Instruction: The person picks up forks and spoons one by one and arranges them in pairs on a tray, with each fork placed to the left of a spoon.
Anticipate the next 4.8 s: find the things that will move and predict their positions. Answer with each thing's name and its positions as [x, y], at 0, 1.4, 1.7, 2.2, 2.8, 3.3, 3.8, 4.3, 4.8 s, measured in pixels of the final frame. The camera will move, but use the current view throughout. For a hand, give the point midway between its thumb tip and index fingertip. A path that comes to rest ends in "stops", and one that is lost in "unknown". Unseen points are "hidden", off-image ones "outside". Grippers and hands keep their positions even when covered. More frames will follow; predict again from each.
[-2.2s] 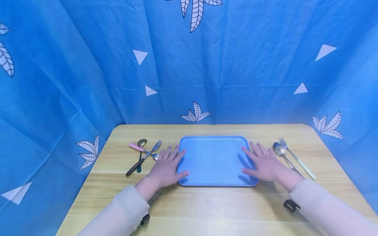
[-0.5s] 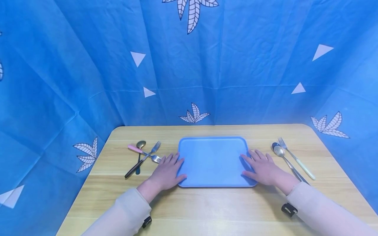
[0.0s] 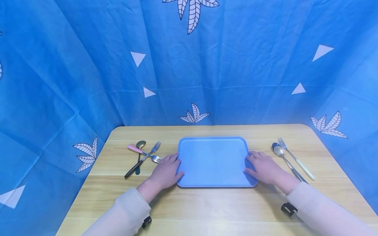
left hand: [180, 166] [175, 164] [174, 166] [174, 167] [174, 166] [168, 162] [157, 156] [152, 155] [144, 158]

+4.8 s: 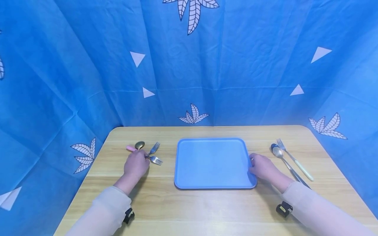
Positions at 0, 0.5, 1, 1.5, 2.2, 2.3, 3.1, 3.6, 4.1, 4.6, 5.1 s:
black-handled fork: [142, 161] [143, 161] [143, 161] [145, 161] [148, 161] [149, 161] [154, 160] [158, 161] [161, 163] [165, 162] [168, 162]
left hand: [143, 158] [140, 159] [141, 160] [142, 163] [145, 161] [146, 160] [151, 161] [155, 161] [159, 162] [163, 162] [166, 161]

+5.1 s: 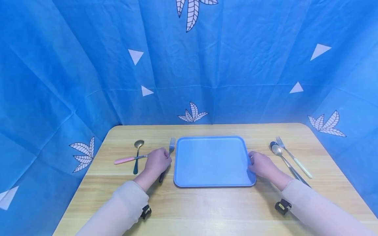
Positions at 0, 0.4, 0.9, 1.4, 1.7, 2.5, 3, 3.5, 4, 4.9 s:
black-handled fork: [167, 160] [171, 160] [174, 160] [178, 160] [179, 161] [183, 162] stops
left hand: [165, 159] [168, 159] [171, 159] [175, 160] [176, 161] [181, 161] stops

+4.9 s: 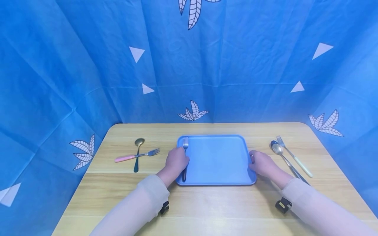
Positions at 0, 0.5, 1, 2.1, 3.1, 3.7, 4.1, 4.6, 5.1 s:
left hand: [183, 159] [183, 160] [184, 160] [161, 151] [141, 146] [135, 147] [134, 151] stops

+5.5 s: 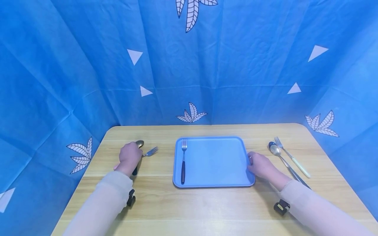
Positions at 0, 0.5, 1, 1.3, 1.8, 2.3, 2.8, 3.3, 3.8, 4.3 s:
gold spoon with dark green handle: [137, 157] [138, 155] [140, 151] [141, 149] [141, 147] [144, 146] [151, 148] [155, 151] [159, 153] [163, 154]
pink-handled fork: [136, 158] [138, 157] [139, 155] [140, 157] [139, 173] stops
left hand: [135, 153] [137, 150] [137, 146] [138, 144] [138, 142] [141, 140] [149, 142] [154, 145] [158, 147] [161, 149]

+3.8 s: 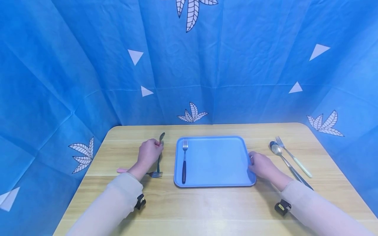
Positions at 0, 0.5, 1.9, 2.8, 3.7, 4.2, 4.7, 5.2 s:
gold spoon with dark green handle: [159, 153] [164, 154] [174, 156] [182, 157] [188, 158] [190, 160] stops
left hand: [159, 147] [162, 148] [173, 150] [181, 150] [186, 153] [188, 155] stops

